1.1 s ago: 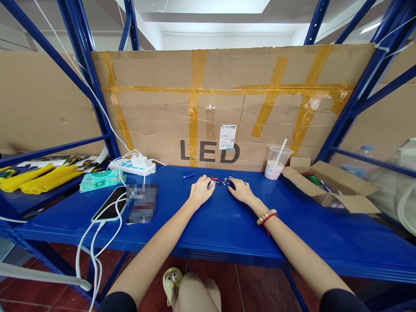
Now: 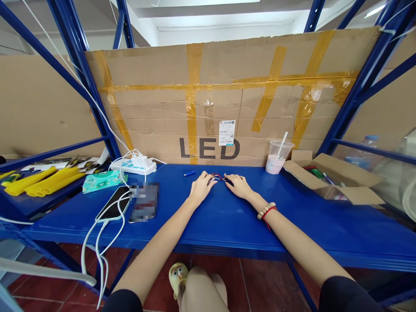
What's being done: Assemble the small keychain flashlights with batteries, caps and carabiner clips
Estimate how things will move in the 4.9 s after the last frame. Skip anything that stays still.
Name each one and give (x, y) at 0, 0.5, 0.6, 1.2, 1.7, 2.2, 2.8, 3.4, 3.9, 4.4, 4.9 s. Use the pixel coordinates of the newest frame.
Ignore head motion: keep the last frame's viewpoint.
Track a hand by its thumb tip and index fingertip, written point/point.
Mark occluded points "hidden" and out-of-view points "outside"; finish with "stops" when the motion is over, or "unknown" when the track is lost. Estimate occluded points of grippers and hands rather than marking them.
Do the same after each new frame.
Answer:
left hand: (216, 180)/(214, 180) (217, 181)/(215, 181) (217, 181)/(215, 182) (220, 181)/(220, 180) (218, 179)/(218, 180) (218, 181)/(220, 179) (220, 184)/(224, 183) (220, 186)/(223, 185) (220, 185)/(223, 184) (218, 183)/(221, 182) (216, 181)/(220, 179)
right hand: (227, 182)/(223, 177) (229, 181)/(226, 180) (229, 180)/(226, 181) (224, 172)/(222, 173) (220, 175)/(221, 176) (220, 178)/(220, 178) (223, 182)/(225, 184) (223, 184)/(223, 188) (223, 184)/(225, 190) (221, 182)/(222, 189) (221, 182)/(221, 179)

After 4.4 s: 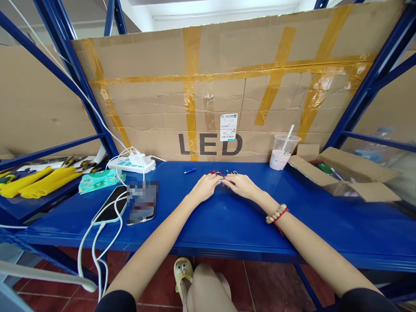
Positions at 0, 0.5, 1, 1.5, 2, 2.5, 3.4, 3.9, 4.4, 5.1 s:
silver flashlight body: (220, 179) (220, 177) (221, 181) (221, 182) (223, 180) (224, 184) (222, 192) stops
left hand: (220, 181)/(224, 180) (218, 179)/(222, 176) (220, 181)/(224, 180) (221, 182)/(225, 183) (223, 184)/(228, 182) (225, 188)/(226, 182) (223, 194)/(226, 194) (226, 194)/(227, 194) (225, 192)/(226, 188) (227, 196)/(227, 191)
right hand: (223, 180)/(224, 187) (223, 179)/(224, 177) (224, 180)/(222, 180) (224, 182)/(223, 183) (226, 182)/(227, 181) (229, 186)/(230, 184) (226, 193)/(224, 191) stops

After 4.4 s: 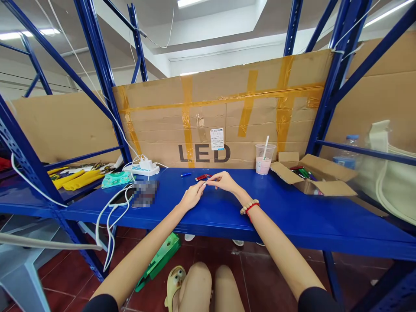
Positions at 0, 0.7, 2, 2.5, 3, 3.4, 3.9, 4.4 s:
silver flashlight body: (204, 183) (203, 184) (213, 183) (211, 184) (210, 183) (208, 186) (216, 186) (216, 190)
left hand: (205, 184)/(208, 184) (206, 188)/(208, 186) (212, 184)/(214, 185) (211, 184)/(214, 184) (210, 184)/(213, 183) (209, 185)/(210, 188) (214, 188)/(217, 188) (216, 190)/(218, 192)
right hand: (206, 183)/(207, 183) (206, 185)/(207, 185) (212, 183)/(217, 184) (212, 184)/(215, 185) (211, 182)/(214, 186) (210, 185)/(212, 190) (215, 179)/(218, 191) (218, 184)/(221, 197)

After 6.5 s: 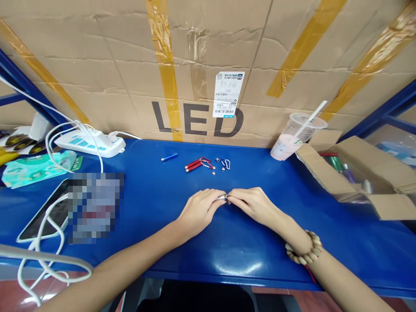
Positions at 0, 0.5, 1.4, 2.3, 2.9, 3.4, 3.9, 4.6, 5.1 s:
right hand: (229, 199)/(232, 207) (224, 204)/(229, 217) (225, 196)/(224, 215) (226, 197)/(226, 192) (227, 196)/(227, 192) (226, 198)/(231, 198) (223, 197)/(225, 195) (227, 200)/(228, 198) (225, 201)/(226, 199)

